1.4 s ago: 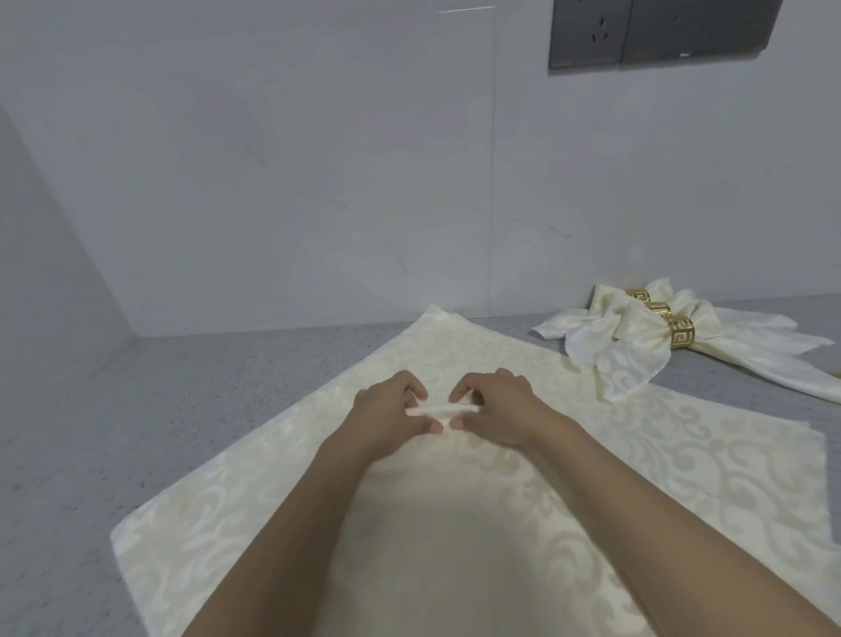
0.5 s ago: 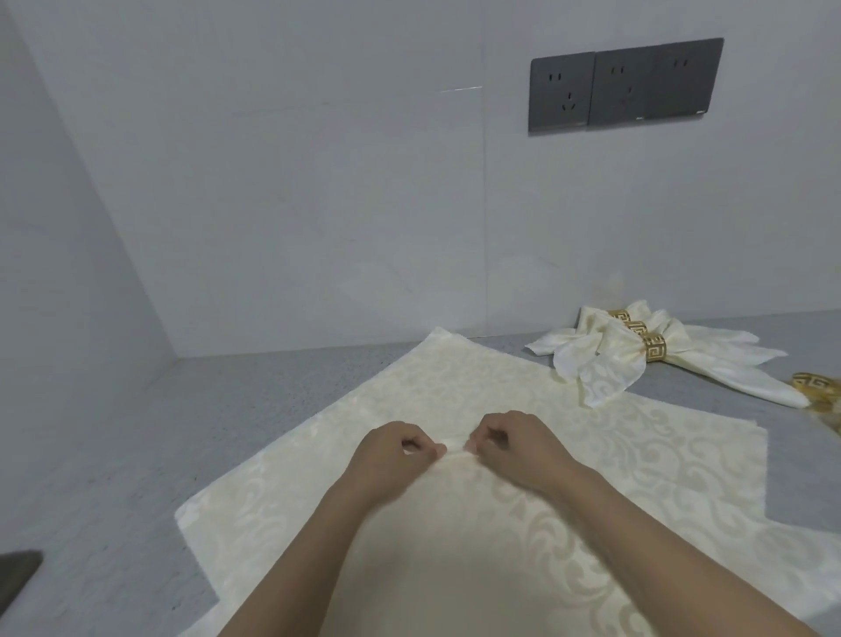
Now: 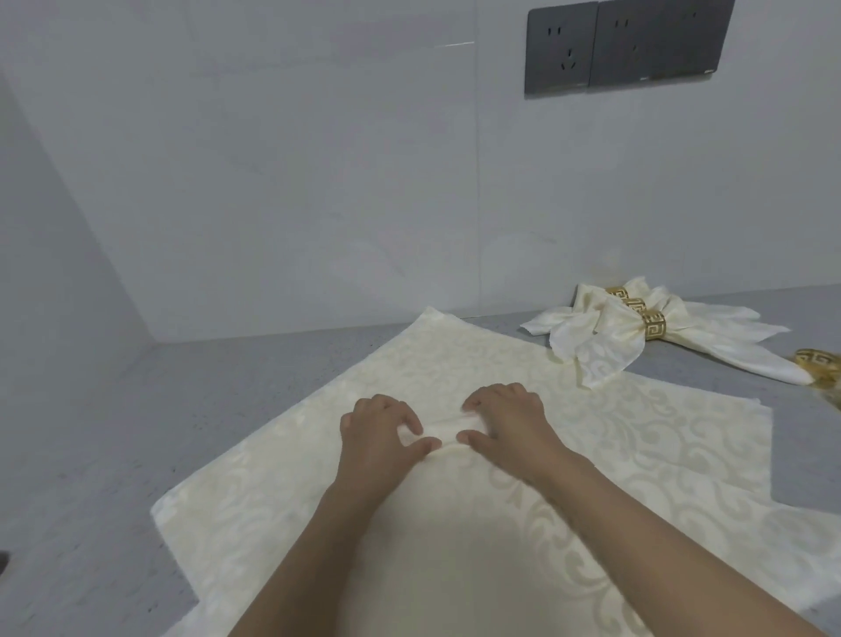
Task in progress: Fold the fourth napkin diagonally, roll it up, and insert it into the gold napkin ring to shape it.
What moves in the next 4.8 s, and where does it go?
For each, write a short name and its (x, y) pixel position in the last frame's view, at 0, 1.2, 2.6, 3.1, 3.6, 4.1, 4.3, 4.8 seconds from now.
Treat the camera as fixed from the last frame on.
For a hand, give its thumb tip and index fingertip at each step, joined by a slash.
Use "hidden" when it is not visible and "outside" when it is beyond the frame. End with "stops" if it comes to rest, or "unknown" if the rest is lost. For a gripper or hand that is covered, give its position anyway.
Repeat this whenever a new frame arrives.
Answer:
cream patterned cloth napkin: (449, 545) (456, 563) (469, 572) (470, 571) (476, 579) (475, 586) (475, 577) (492, 583)
left hand: (440, 436)/(422, 431) (423, 485)/(415, 474) (438, 484)/(418, 488) (436, 493)/(411, 490) (436, 543)/(412, 527) (443, 550)/(417, 532) (441, 549)/(418, 503) (451, 547)/(420, 544)
right hand: (455, 426)/(461, 400) (475, 466)/(497, 460) (482, 465)/(503, 468) (487, 469)/(515, 468) (507, 515)/(531, 498) (506, 512)/(527, 502) (509, 509)/(503, 471) (530, 519)/(548, 517)

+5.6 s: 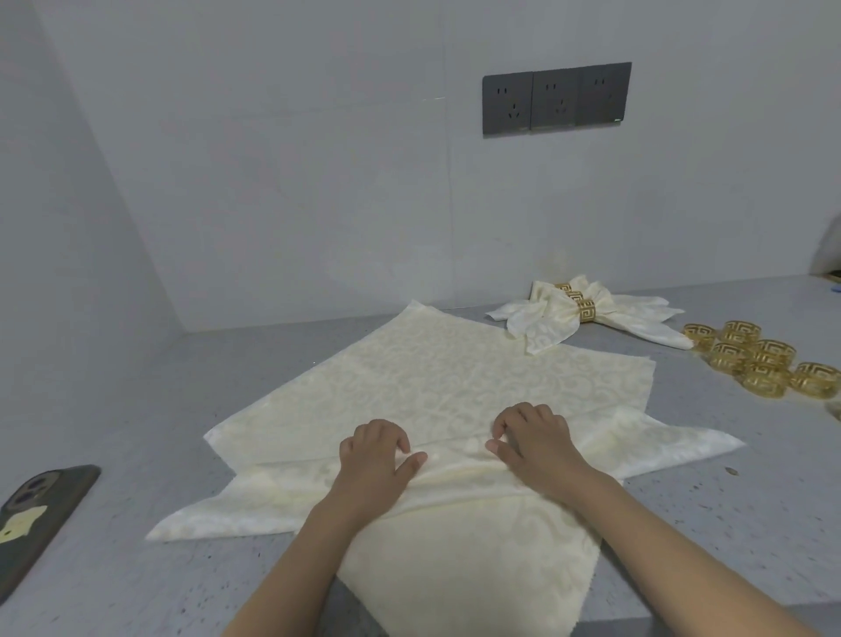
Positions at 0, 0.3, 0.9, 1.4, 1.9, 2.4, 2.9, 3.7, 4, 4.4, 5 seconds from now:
cream patterned cloth napkin: (456, 470) (457, 469) (466, 482) (453, 486) (423, 482) (412, 486) (436, 502) (456, 499) (466, 498) (494, 500) (501, 505)
left hand: (420, 448)/(408, 446) (423, 443)/(415, 449) (426, 480)/(423, 465) (434, 503)/(450, 463) (380, 479)/(387, 454) (380, 484)/(366, 468) (405, 472)/(407, 489) (425, 482)/(438, 467) (444, 491)/(432, 481) (448, 487)/(435, 474) (443, 479)/(433, 480)
right hand: (487, 432)/(491, 425) (486, 425)/(492, 426) (507, 467)/(496, 450) (460, 464)/(456, 478) (404, 486)/(409, 470) (400, 490)/(403, 464) (426, 465)/(471, 484) (450, 487)/(457, 472) (459, 482)/(455, 454) (512, 466)/(548, 456) (491, 446)/(484, 454)

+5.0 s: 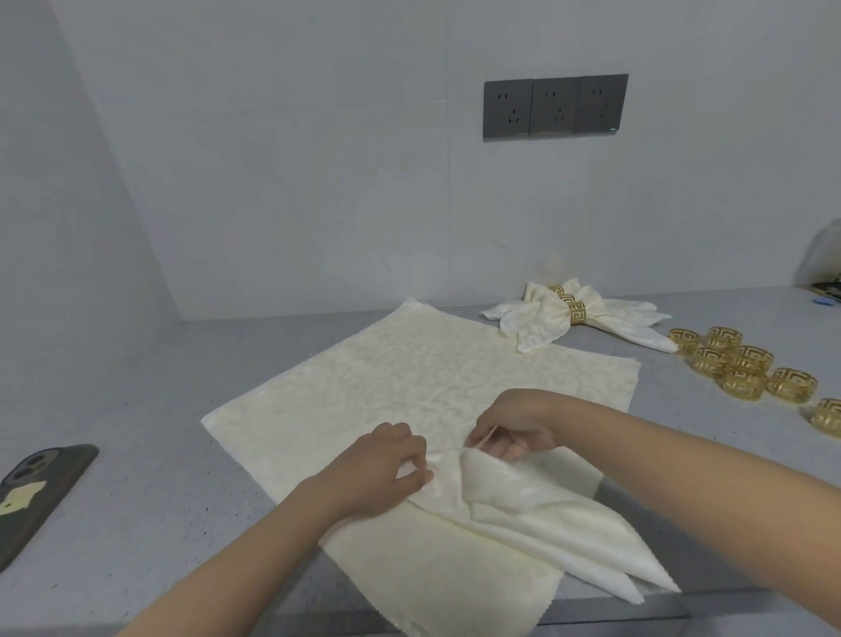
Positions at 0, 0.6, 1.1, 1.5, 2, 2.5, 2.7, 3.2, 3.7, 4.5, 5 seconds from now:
cream patterned cloth napkin: (486, 493) (444, 509) (444, 492) (445, 495) (451, 491) (452, 467) (454, 476) (453, 461) (478, 444) (651, 417) (658, 418)
gold napkin ring: (828, 416) (828, 416) (828, 416) (828, 416) (828, 416) (828, 416) (828, 416) (828, 416) (828, 416) outside (821, 409)
left hand: (431, 466)/(422, 467) (434, 489)/(427, 471) (435, 454)/(437, 431) (438, 472)/(443, 447) (451, 494)/(458, 454) (439, 464)/(454, 451) (454, 485)/(457, 448) (461, 474)/(462, 440) (469, 440)/(480, 423) (638, 419)/(632, 410) (640, 419)/(631, 407)
right hand: (478, 436)/(472, 444) (466, 484)/(445, 481) (457, 446)/(450, 451) (437, 506)/(440, 477) (461, 487)/(451, 468) (465, 461)/(461, 459) (463, 480)/(462, 464) (464, 457)/(462, 456) (493, 434)/(483, 433) (792, 416)/(818, 399) (796, 415)/(812, 396)

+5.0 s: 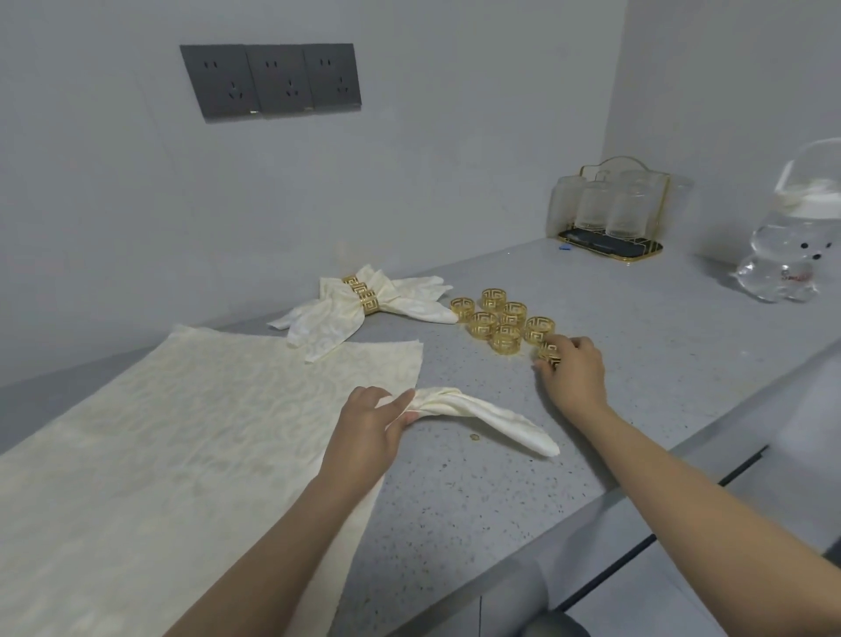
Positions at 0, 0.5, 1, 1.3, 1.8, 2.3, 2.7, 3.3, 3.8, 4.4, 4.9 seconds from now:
cream patterned cloth napkin: (431, 402) (324, 399) (287, 423) (282, 437) (280, 440) (297, 451) (299, 457) (299, 455) (304, 458) (300, 458) (309, 481)
gold napkin ring: (551, 352) (469, 387) (376, 439) (356, 453) (340, 471) (342, 475) (330, 469) (322, 475) (320, 469) (316, 466) (325, 481)
left hand: (411, 410)/(410, 396) (300, 414)/(301, 396) (258, 445)/(261, 423) (254, 452)/(266, 426) (252, 454)/(266, 423) (270, 461)/(285, 432) (272, 463)/(289, 440) (272, 464)/(288, 436) (279, 468)/(296, 443) (278, 467)/(291, 437) (291, 500)/(310, 465)
right hand: (540, 359)/(550, 338) (466, 384)/(469, 350) (381, 444)/(399, 409) (365, 459)/(378, 416) (350, 492)/(363, 438) (355, 500)/(346, 429) (348, 483)/(338, 429) (338, 462)/(334, 425) (332, 495)/(353, 435) (335, 465)/(343, 438) (337, 493)/(345, 444)

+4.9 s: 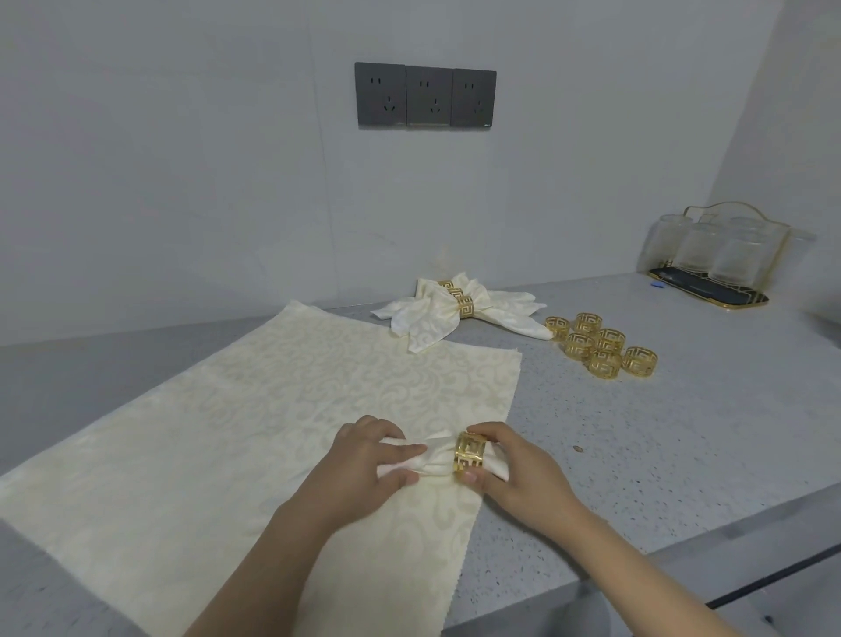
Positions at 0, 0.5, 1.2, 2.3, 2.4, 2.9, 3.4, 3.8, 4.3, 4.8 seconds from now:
cream patterned cloth napkin: (431, 456) (439, 453) (444, 457) (432, 446) (433, 446) (436, 448) (438, 448) (444, 453) stops
gold napkin ring: (469, 454) (464, 454) (470, 453) (444, 446) (444, 448) (441, 448) (440, 447) (444, 453) (449, 448) (452, 449)
left hand: (419, 468)/(429, 442) (439, 433)/(428, 439) (444, 441)/(460, 437) (453, 480)/(444, 431) (450, 482)/(442, 432) (448, 478)/(441, 430) (448, 481)/(442, 431) (451, 480)/(443, 434) (446, 474)/(436, 436) (449, 478)/(439, 444)
right hand: (456, 472)/(462, 430) (452, 474)/(458, 416) (457, 484)/(467, 434) (459, 448)/(454, 447) (456, 448)/(450, 448) (460, 434)/(466, 471) (454, 438)/(458, 453) (465, 443)/(457, 454) (470, 441)/(464, 452) (468, 442)/(467, 460)

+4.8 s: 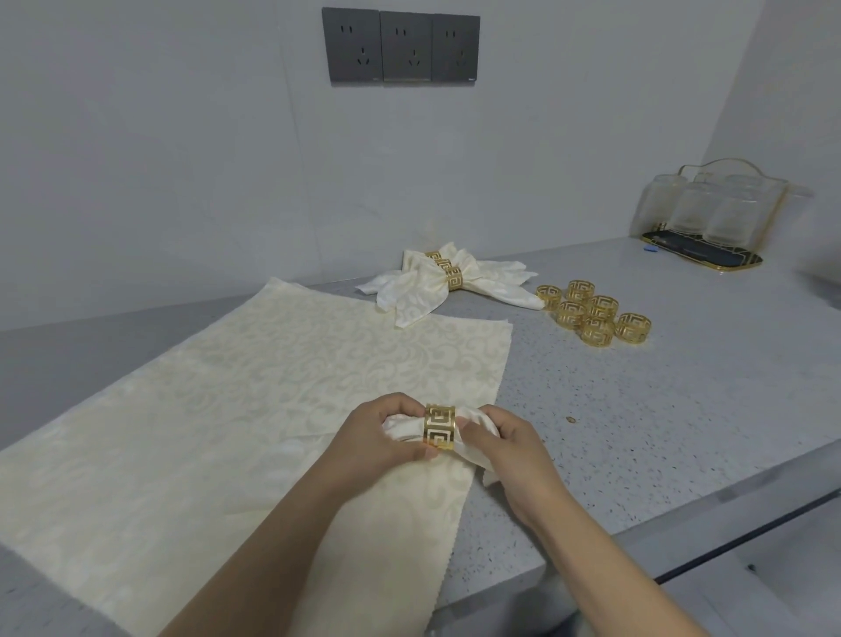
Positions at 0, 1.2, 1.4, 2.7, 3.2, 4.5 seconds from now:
gold napkin ring: (440, 427) (441, 432) (441, 432) (439, 420) (428, 414) (426, 424)
left hand: (438, 456)/(427, 422) (440, 458)/(441, 410) (436, 451)/(442, 406) (453, 445)/(447, 396) (443, 435)/(435, 393) (436, 449)/(429, 403)
right hand: (458, 418)/(457, 437) (451, 423)/(457, 432) (456, 426)/(465, 435) (453, 418)/(446, 419) (457, 419)/(474, 430) (434, 413)/(439, 420)

